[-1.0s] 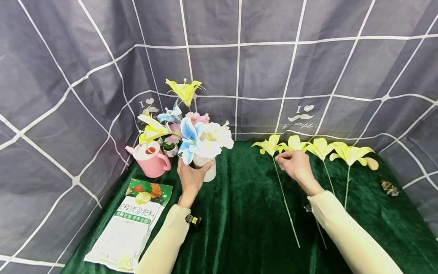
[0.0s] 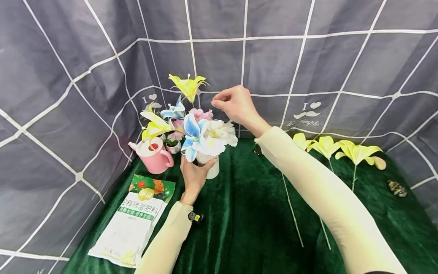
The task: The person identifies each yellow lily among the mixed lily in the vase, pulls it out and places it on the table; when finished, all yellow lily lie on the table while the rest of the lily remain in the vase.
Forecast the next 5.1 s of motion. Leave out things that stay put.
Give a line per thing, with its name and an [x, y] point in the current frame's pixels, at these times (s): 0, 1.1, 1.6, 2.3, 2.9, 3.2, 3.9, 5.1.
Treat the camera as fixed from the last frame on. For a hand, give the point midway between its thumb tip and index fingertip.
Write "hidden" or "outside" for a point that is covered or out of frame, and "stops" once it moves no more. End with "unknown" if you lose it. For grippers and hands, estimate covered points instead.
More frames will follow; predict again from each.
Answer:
yellow lily with long stem: [189, 90] [193, 89] [204, 78] [225, 61] [233, 55] [254, 47] [309, 41] [328, 72]
right hand: [214, 102] [198, 110] [205, 102] [219, 87] [223, 79] [238, 73] [281, 64] [313, 102]

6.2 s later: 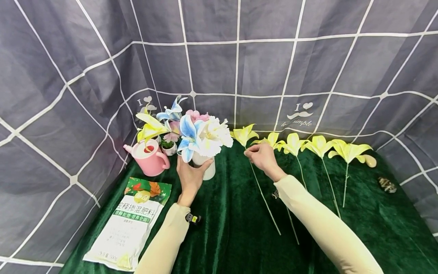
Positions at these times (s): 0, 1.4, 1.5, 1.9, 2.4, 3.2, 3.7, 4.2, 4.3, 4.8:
yellow lily with long stem: [153, 128] [153, 128] [153, 128] [153, 128] [153, 128] [155, 126] [156, 125] [156, 124] [155, 123] [155, 112]
right hand: [248, 153] [250, 156] [251, 153] [252, 137] [221, 118] [180, 132] [180, 132] [179, 132] [179, 131] [173, 124]

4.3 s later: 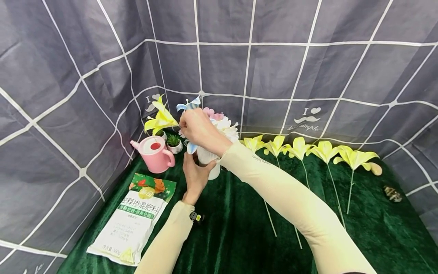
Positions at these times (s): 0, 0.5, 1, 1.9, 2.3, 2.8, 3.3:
yellow lily with long stem: [164, 120] [165, 109] [176, 90] [237, 66] [290, 67] [351, 107] [357, 156]
right hand: [188, 130] [183, 122] [188, 109] [226, 92] [268, 96] [336, 131] [358, 170]

